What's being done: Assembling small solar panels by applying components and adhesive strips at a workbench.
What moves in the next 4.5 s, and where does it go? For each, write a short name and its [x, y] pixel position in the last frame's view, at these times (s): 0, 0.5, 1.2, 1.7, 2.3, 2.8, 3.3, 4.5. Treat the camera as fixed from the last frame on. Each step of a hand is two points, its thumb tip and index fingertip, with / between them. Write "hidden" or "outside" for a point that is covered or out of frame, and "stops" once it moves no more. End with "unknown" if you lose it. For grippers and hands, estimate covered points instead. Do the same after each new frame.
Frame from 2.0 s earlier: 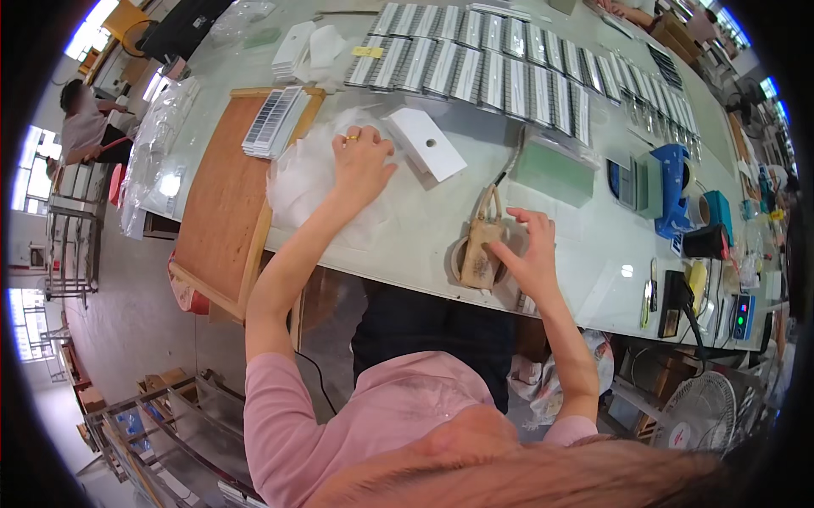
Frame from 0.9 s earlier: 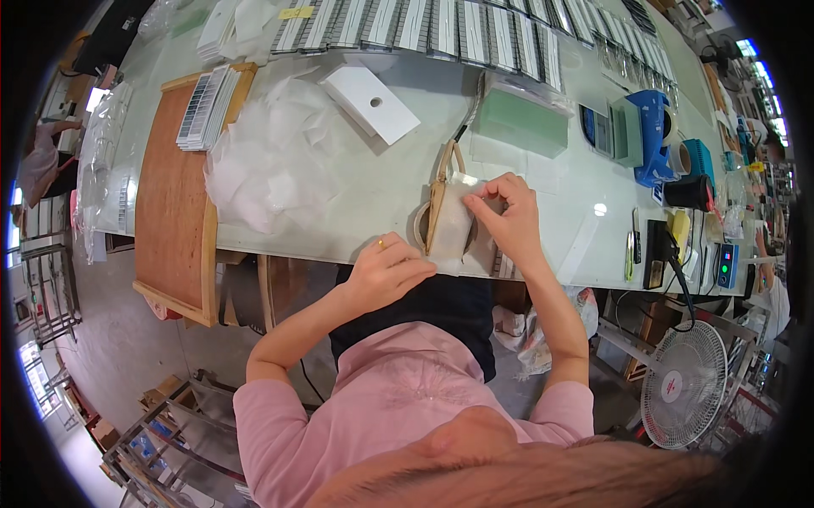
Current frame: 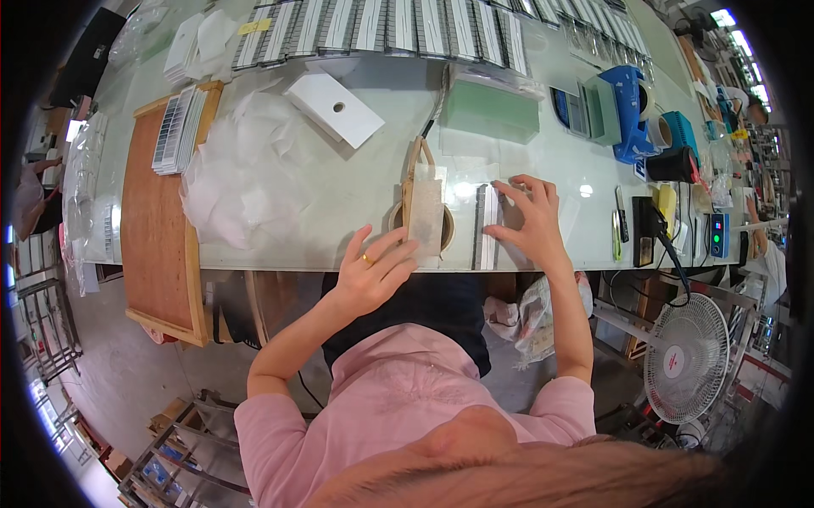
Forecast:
solar cell strip: [486, 226] [492, 226] [426, 216] [427, 215] [427, 216] [426, 215] [426, 215] [427, 222]
left hand: [407, 267]/[406, 269] [416, 289]/[414, 288] [412, 290]/[410, 289] [412, 291]/[410, 290] [407, 289]/[409, 283] [392, 240]/[393, 229] [360, 148]/[348, 129] [353, 175]/[352, 167]
right hand: [491, 228]/[501, 188] [501, 212]/[506, 184] [435, 193]/[442, 169] [434, 194]/[445, 167] [432, 194]/[442, 170] [429, 196]/[439, 183] [431, 192]/[440, 186] [378, 140]/[375, 108]

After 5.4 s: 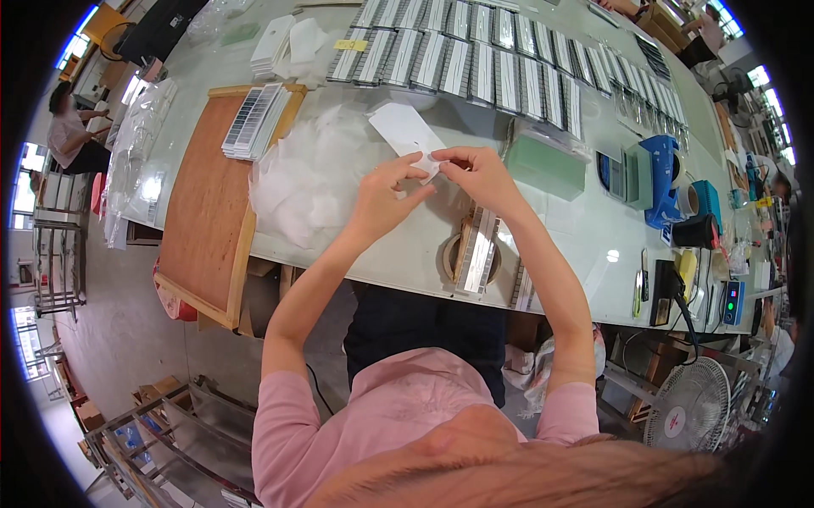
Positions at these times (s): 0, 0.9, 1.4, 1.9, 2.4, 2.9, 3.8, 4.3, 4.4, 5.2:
solar cell strip: [478, 257] [478, 257] [482, 253] [486, 250] [491, 246] [468, 261] [454, 274] [255, 132] [226, 122] [247, 118]
white backing sheet with hole: [411, 138] [482, 223] [480, 250] [481, 248] [493, 247] hidden hidden hidden hidden hidden
clear glass plate: hidden hidden hidden hidden hidden hidden hidden [538, 160] [536, 156] [484, 247]
left hand: [426, 184]/[423, 173] [445, 278]/[461, 268] [441, 297]/[451, 293] [448, 297]/[454, 291] [478, 259]/[496, 227] [459, 259]/[443, 237] [444, 257]/[440, 259] [239, 135]/[244, 129] [213, 123]/[218, 117] [384, 169]/[382, 155]
right hand: [443, 167]/[433, 156] [489, 216]/[493, 227] [489, 249]/[502, 254] [485, 248]/[505, 245] [507, 251]/[521, 251] [491, 249]/[510, 246] [478, 263]/[500, 244] [542, 177]/[546, 159] [545, 173]/[547, 159] [496, 230]/[506, 203]

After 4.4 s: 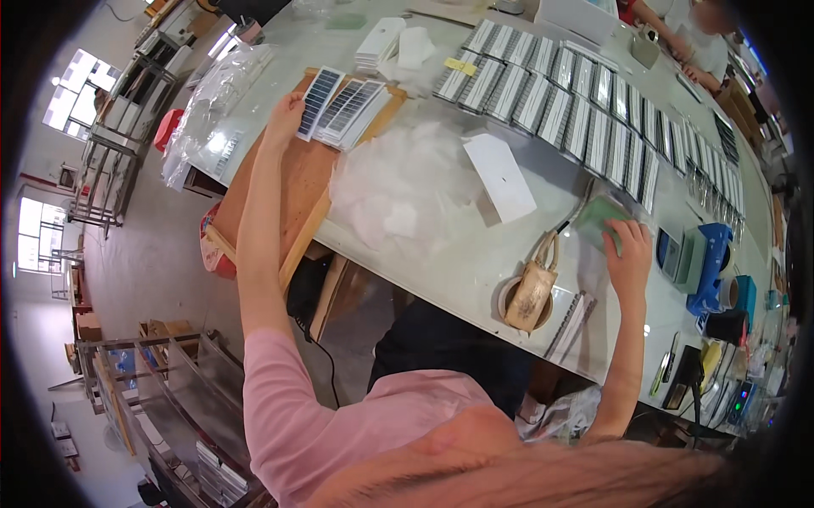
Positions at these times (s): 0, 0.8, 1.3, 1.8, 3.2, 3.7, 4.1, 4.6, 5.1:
solar cell strip: [318, 103] [344, 106] stops
solar cell strip: hidden hidden hidden hidden [566, 321] [573, 319] [526, 293] stops
translucent film sheet: hidden hidden [513, 289] [528, 298] [528, 292] [528, 292] hidden hidden hidden
clear glass plate: [604, 217] [536, 291] [534, 299] [529, 293] [529, 293] [529, 293] hidden hidden hidden
left hand: [304, 100]/[310, 95] [464, 192]/[466, 179] [506, 283]/[509, 265] [489, 331]/[501, 328] [490, 340]/[499, 335] [483, 353]/[487, 347] [482, 355]/[487, 347] [480, 352]/[486, 344] [477, 349]/[485, 345]
right hand: [608, 235]/[613, 222] [552, 278]/[567, 255] [520, 312]/[532, 283] [537, 292]/[550, 293] [567, 323]/[591, 292] [582, 305]/[600, 279] [541, 278]/[555, 260] stops

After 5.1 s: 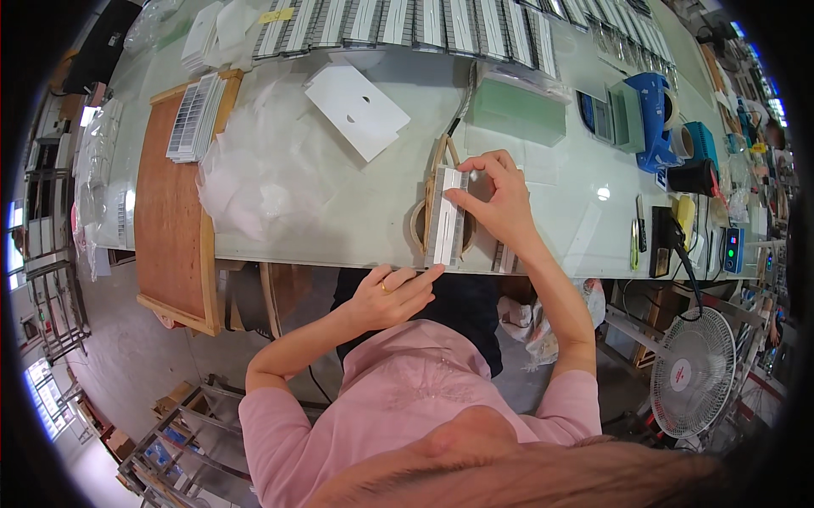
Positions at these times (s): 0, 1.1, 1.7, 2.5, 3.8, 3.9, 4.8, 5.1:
solar cell strip: [446, 217] [447, 218] hidden hidden [308, 184] [210, 137] [185, 118] [185, 118]
white backing sheet with hole: [352, 116] [361, 117] [448, 219] [453, 217] hidden hidden hidden hidden
clear glass plate: hidden hidden hidden hidden [512, 106] [515, 109] [519, 135] [445, 214]
left hand: [422, 292]/[426, 286] [366, 170]/[373, 158] [416, 273]/[424, 269] [429, 253]/[443, 230] [286, 187]/[291, 169] [198, 150]/[199, 136] [317, 177]/[304, 165] [326, 187]/[323, 185]
right hand: [453, 195]/[465, 170] [454, 193]/[465, 187] [457, 219]/[473, 217] [459, 252]/[461, 251] [516, 126]/[516, 108] [523, 118]/[523, 103] [525, 141]/[548, 102] [456, 203]/[473, 166]

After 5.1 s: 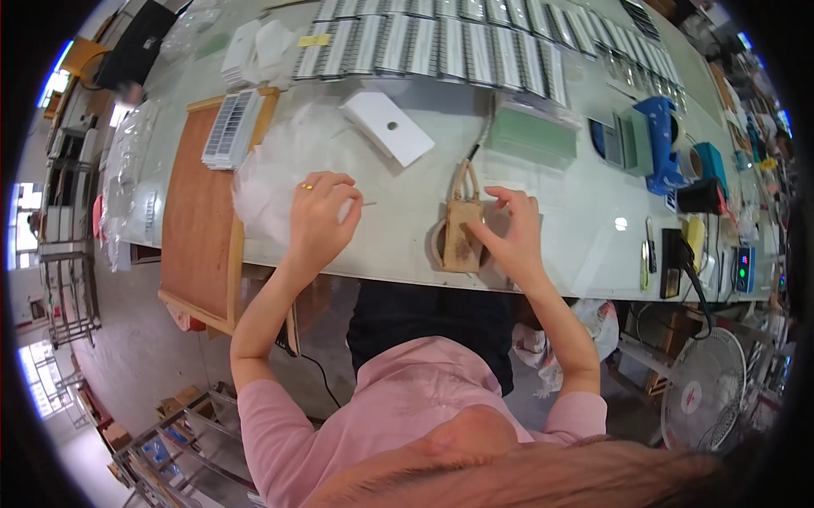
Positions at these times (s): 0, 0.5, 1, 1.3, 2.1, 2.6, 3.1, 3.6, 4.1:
solar cell strip: [525, 246] [525, 246] [525, 246] [525, 246] [525, 246] [525, 246] [528, 247] [470, 233] [466, 238]
translucent film sheet: [350, 207] [450, 239] [402, 199] [449, 198] [468, 240] [466, 237] [466, 237] hidden hidden
left hand: [356, 203]/[354, 201] [436, 245]/[431, 229] [371, 165]/[381, 160] [408, 213]/[419, 208] [446, 292]/[449, 287] [450, 293]/[448, 284] [451, 312]/[454, 302] [448, 313]/[448, 304] [447, 312]/[445, 304]
right hand: [476, 224]/[491, 190] [463, 240]/[468, 232] [442, 216]/[444, 207] [480, 197]/[486, 191] [483, 215]/[493, 211] [518, 220]/[526, 199] [531, 242]/[544, 212] [479, 216]/[487, 191] [476, 220]/[485, 199]

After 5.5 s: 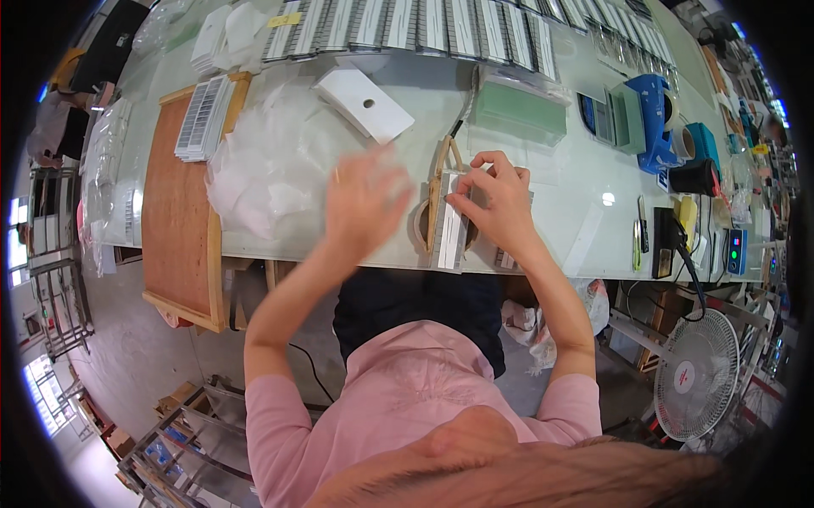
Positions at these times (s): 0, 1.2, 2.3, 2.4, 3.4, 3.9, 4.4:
solar cell strip: [450, 222] hidden hidden hidden [458, 244] [444, 238] [429, 247]
white backing sheet with hole: [368, 104] [452, 225] [449, 223] [449, 221] hidden hidden hidden
left hand: [406, 200]/[401, 187] [423, 281]/[431, 278] [425, 269]/[436, 254] [426, 266]/[438, 245] [444, 239]/[453, 250] [430, 236]/[404, 252] [415, 250]/[407, 244]
right hand: [452, 203]/[464, 194] [460, 222]/[479, 224] [451, 275]/[455, 255] [455, 265]/[454, 254] [475, 217]/[484, 205] [470, 226]/[495, 219] [453, 234]/[479, 204]

